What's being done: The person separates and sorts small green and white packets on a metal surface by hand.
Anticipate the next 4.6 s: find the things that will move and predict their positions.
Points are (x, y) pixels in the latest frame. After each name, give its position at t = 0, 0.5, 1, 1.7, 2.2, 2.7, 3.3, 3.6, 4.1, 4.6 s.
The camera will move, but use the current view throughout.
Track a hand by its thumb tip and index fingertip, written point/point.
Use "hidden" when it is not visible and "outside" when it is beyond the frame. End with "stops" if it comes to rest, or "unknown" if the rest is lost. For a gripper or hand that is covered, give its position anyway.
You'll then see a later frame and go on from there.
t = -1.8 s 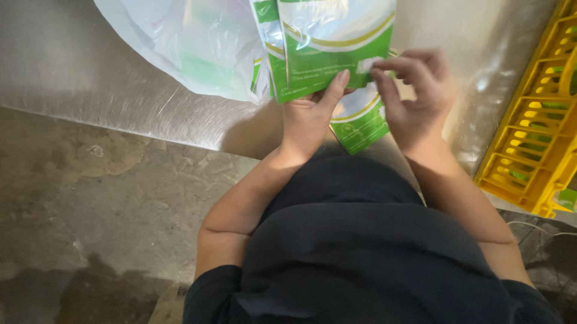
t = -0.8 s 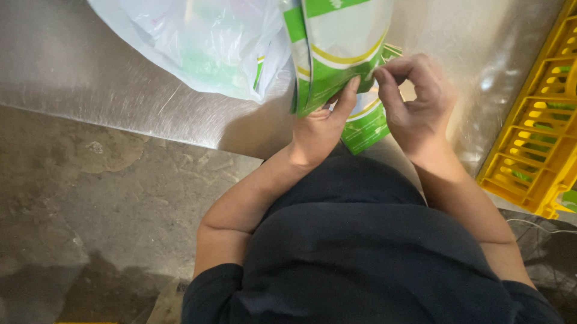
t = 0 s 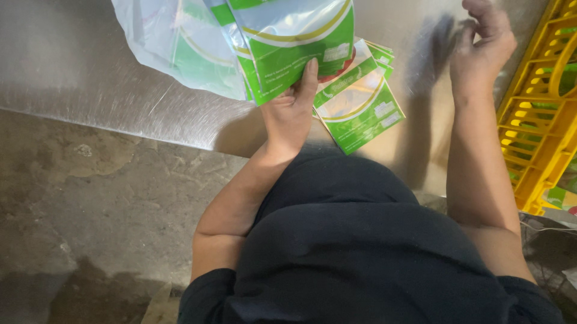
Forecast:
stack of green and white packets: (283, 45) (286, 45) (286, 45) (285, 46) (286, 46) (293, 46) (298, 56) (305, 51) (313, 56) (311, 56)
green and white packet: (355, 99) (355, 99) (355, 99) (355, 99) (353, 100) (429, 31) (353, 42) (337, 41) (356, 50) (343, 52)
left hand: (313, 67)/(316, 59) (315, 67)/(317, 60) (315, 68)/(318, 60) (313, 68)/(314, 57) (315, 67)/(317, 60) (318, 69)/(320, 62) (358, 95)/(357, 78) (347, 78)/(345, 69) (342, 93)/(345, 80) (348, 85)/(348, 71)
right hand: (473, 24)/(467, 9) (480, 16)/outside (491, 6)/(480, 7) (398, 93)/(412, 81) (386, 102)/(391, 99) (455, 54)/(459, 54) (377, 51)/(387, 42) (384, 59)/(423, 33) (371, 74)/(376, 73) (362, 70)/(368, 71)

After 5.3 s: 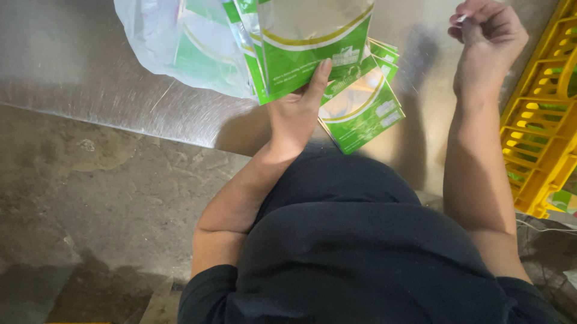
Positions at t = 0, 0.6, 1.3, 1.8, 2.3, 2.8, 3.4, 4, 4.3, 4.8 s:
stack of green and white packets: (298, 45) (298, 47) (300, 47) (298, 48) (290, 48) (286, 47) (298, 58) (315, 52) stops
green and white packet: (316, 38) (314, 40) (314, 42) (312, 43) (303, 43) (299, 42) hidden hidden hidden hidden
green and white packet: (359, 103) (359, 103) (359, 103) (359, 103) (350, 102) (366, 75) (349, 46) (323, 50) (323, 53) (324, 55)
left hand: (326, 67)/(327, 64) (326, 68)/(327, 61) (325, 67)/(325, 60) (323, 67)/(323, 62) (317, 65)/(316, 56) (315, 64)/(314, 54) (355, 88)/(352, 78) (346, 81)/(346, 69) (350, 84)/(348, 70) (351, 89)/(348, 73)
right hand: (467, 14)/(469, 15) (481, 7)/(475, 7) (486, 3)/(478, 12) (486, 3)/(484, 13) (381, 91)/(394, 85) (407, 81)/(409, 81) (396, 47)/(399, 48) (370, 74)/(372, 68) stops

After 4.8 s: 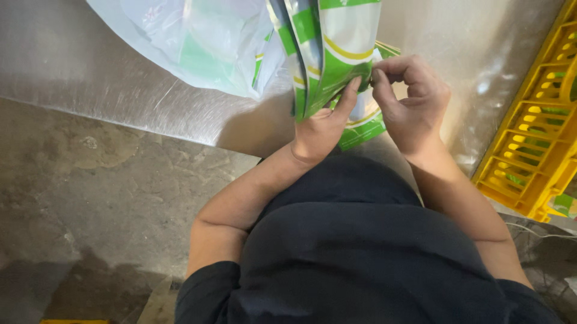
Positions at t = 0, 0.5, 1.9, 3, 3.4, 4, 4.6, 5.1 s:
stack of green and white packets: (325, 54) (325, 56) (321, 52) (325, 50) (317, 49) (301, 48) (295, 47) (312, 49)
green and white packet: (346, 50) (346, 52) (344, 47) (342, 46) (334, 45) (319, 41) (312, 42) (322, 43)
green and white packet: (362, 119) (362, 119) (362, 119) (362, 119) (362, 119) (362, 119) (362, 101) (427, 35)
left hand: (358, 89)/(355, 73) (358, 88)/(356, 73) (352, 81)/(350, 70) (353, 80)/(350, 69) (345, 78)/(342, 71) (331, 71)/(328, 62) (327, 69)/(325, 58) (347, 80)/(345, 73)
right hand: (377, 74)/(378, 66) (375, 77)/(376, 71) (379, 75)/(380, 69) (390, 67)/(389, 66) (462, 23)/(464, 28) (455, 39)/(451, 36) (387, 108)/(397, 96) (451, 46)/(458, 50)

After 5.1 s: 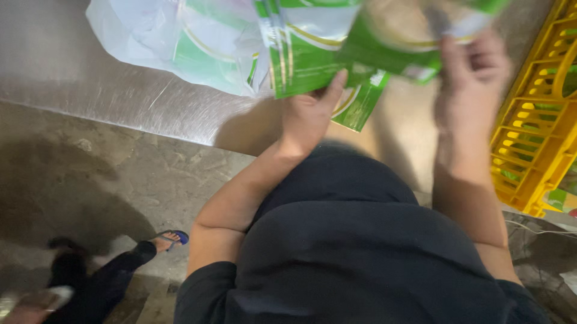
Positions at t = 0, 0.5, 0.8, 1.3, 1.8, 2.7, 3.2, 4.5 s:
stack of green and white packets: (307, 47) (308, 50) (306, 51) (298, 57) (296, 56) (300, 57) (300, 56) (280, 50)
green and white packet: (415, 31) (349, 45) (331, 45) (335, 51) (318, 48) (323, 48) (333, 49) (302, 43)
green and white packet: (359, 101) (359, 101) (359, 101) (359, 101) (359, 101) (359, 101) (359, 101) (360, 84)
left hand: (342, 78)/(340, 71) (358, 84)/(357, 72) (342, 75)/(338, 66) (347, 84)/(340, 66) (342, 80)/(339, 65) (344, 79)/(342, 67) (343, 77)/(340, 68) (316, 64)/(315, 59)
right hand: (446, 43)/(452, 47) (389, 38)/(399, 42) (378, 72)/(383, 61) (367, 78)/(366, 70) (363, 78)/(362, 69) (366, 72)/(371, 69) (377, 66)/(377, 65) (407, 71)/(406, 64)

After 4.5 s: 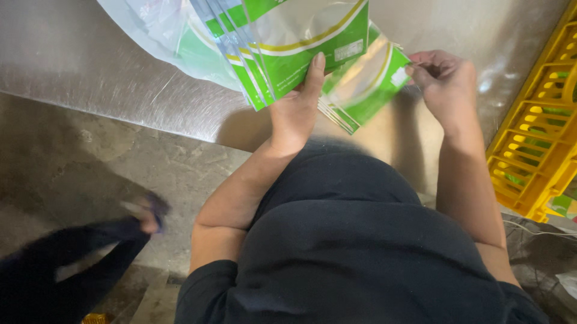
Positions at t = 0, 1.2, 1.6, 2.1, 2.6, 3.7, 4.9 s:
stack of green and white packets: (284, 47) (315, 53) (318, 52) (316, 55) (314, 53) (301, 49) (295, 49)
green and white packet: (365, 83) (359, 41) (347, 47) (337, 50) (335, 48) (322, 42) (311, 41)
green and white packet: hidden (364, 104) (364, 104) (364, 104) (364, 104) (364, 104) (451, 22)
left hand: (320, 62)/(320, 57) (360, 87)/(362, 72) (356, 84)/(353, 69) (354, 83)/(354, 68) (352, 81)/(349, 66) (336, 72)/(334, 62) (326, 66)/(325, 56)
right hand: (412, 70)/(412, 63) (395, 61)/(413, 54) (380, 70)/(382, 59) (374, 69)/(376, 65) (373, 70)/(375, 67) (463, 27)/(463, 30) (485, 27)/(489, 27)

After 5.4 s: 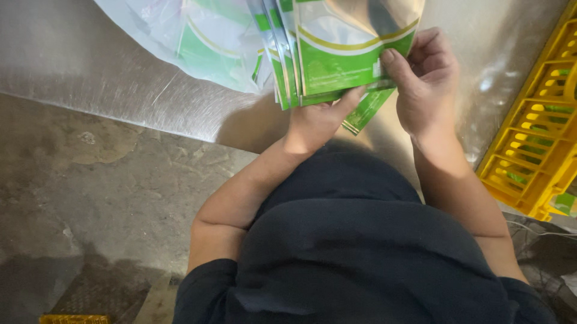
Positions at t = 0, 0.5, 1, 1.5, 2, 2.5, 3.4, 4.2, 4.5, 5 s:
stack of green and white packets: (311, 54) (310, 52) (306, 56) (305, 57) (309, 55) (308, 54) (285, 48) (288, 49) (285, 49) (282, 46)
green and white packet: (357, 40) (347, 45) (360, 48) (357, 50) (344, 50) (346, 48) (317, 39) (313, 40) (306, 40) (303, 38)
green and white packet: (368, 108) (368, 108) (368, 108) (368, 108) (368, 108) (368, 108) (368, 108) (368, 108) (356, 83) (441, 21)
left hand: (363, 89)/(361, 73) (348, 71)/(347, 66) (353, 88)/(348, 69) (351, 88)/(349, 72) (355, 77)/(349, 65) (351, 78)/(349, 65) (327, 71)/(324, 53) (322, 63)/(322, 57) (317, 59)/(316, 55) (316, 59)/(317, 54)
right hand: (389, 52)/(402, 44) (377, 63)/(391, 50) (380, 67)/(384, 68) (375, 72)/(379, 73) (375, 67)/(380, 65) (395, 58)/(390, 60) (443, 35)/(441, 40) (507, 23)/(502, 12) (385, 79)/(404, 63) (487, 33)/(493, 24)

